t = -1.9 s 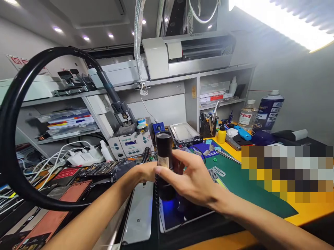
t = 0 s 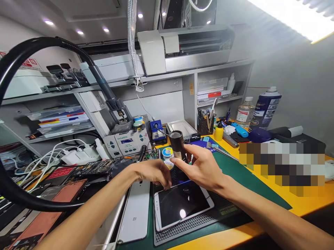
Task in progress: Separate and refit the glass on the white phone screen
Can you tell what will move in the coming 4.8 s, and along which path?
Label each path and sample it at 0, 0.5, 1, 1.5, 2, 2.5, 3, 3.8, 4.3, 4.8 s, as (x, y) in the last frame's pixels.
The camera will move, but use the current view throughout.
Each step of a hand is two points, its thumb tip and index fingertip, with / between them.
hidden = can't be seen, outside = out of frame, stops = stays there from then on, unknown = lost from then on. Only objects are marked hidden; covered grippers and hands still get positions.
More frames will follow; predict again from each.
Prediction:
black UV flashlight: (178, 151) (178, 152) (178, 152) (178, 152) (188, 145) (216, 125) (223, 121) (215, 127) (198, 156) (172, 213)
left hand: (173, 187)/(170, 187) (173, 188)/(170, 188) (173, 187)/(170, 187) (173, 187)/(170, 187) (172, 187)/(169, 187) (172, 186)/(169, 187) (173, 185)/(168, 187) (156, 155)/(154, 157) (144, 214)/(142, 181) unknown
right hand: (174, 159)/(176, 155) (174, 158)/(176, 155) (174, 159)/(176, 155) (174, 159)/(176, 155) (183, 147)/(187, 149) (207, 125)/(208, 130) (215, 119)/(214, 129) (211, 122)/(210, 128) (201, 145)/(201, 144) unknown

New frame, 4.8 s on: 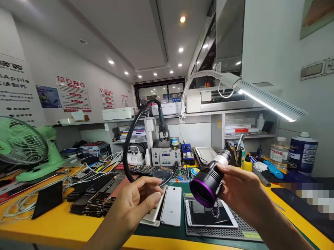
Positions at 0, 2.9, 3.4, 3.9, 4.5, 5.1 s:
clear phone screen glass: (211, 213) (209, 212) (210, 211) (210, 205) (208, 191) (205, 190)
right hand: (217, 166)/(218, 170) (235, 208)/(240, 215) (233, 210)/(237, 216) (231, 192)/(235, 198) (218, 164)/(219, 168) (208, 163)/(209, 166)

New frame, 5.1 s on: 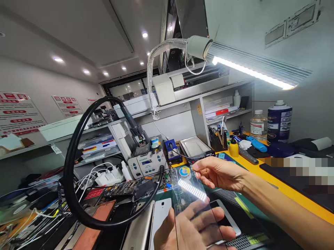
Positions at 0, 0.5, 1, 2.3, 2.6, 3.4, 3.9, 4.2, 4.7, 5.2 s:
clear phone screen glass: (195, 211) (182, 209) (170, 197) (174, 197) (173, 196) (188, 190) (190, 188) (189, 189) (189, 189) (187, 192)
left hand: (171, 209)/(206, 202) (161, 202)/(193, 188) (157, 193)/(180, 174) (162, 192)/(181, 177) (159, 193)/(184, 179) (173, 192)/(187, 197) (179, 190)/(180, 201) (179, 191)/(180, 203) (179, 190)/(180, 202) (172, 186)/(175, 194)
right hand: (193, 167)/(195, 172) (191, 170)/(191, 177) (182, 196)/(182, 189) (181, 200)/(186, 191) (181, 204)/(186, 192) (188, 182)/(192, 190) (184, 183)/(190, 189) (184, 185)/(190, 190) (185, 185)/(191, 191) (185, 190)/(190, 195)

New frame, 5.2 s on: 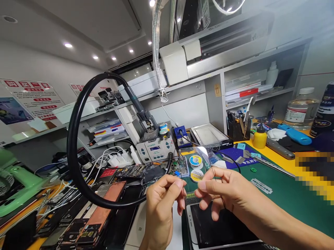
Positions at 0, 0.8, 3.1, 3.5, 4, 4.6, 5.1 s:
clear phone screen glass: (201, 187) (208, 198) (213, 205) (222, 209) (245, 209) (238, 207) (233, 202)
left hand: (182, 179)/(186, 188) (185, 191)/(189, 209) (181, 189)/(181, 184) (185, 182)/(185, 178) (189, 186)/(185, 195) (186, 180)/(185, 192) (180, 185)/(182, 195)
right hand: (199, 185)/(204, 191) (194, 196)/(198, 211) (212, 185)/(225, 208) (214, 188)/(229, 209) (211, 188)/(239, 229) (207, 187)/(236, 238) (215, 197)/(222, 221)

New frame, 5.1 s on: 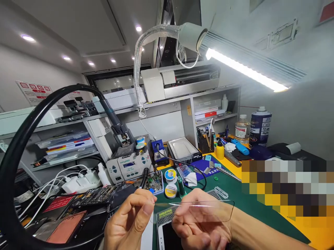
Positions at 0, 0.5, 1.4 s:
clear phone screen glass: (194, 212) (182, 225) (181, 227)
left hand: (149, 203)/(150, 214) (140, 215)/(155, 210) outside
right hand: (182, 210)/(186, 234) (181, 192)/(185, 205) (180, 191)/(185, 205)

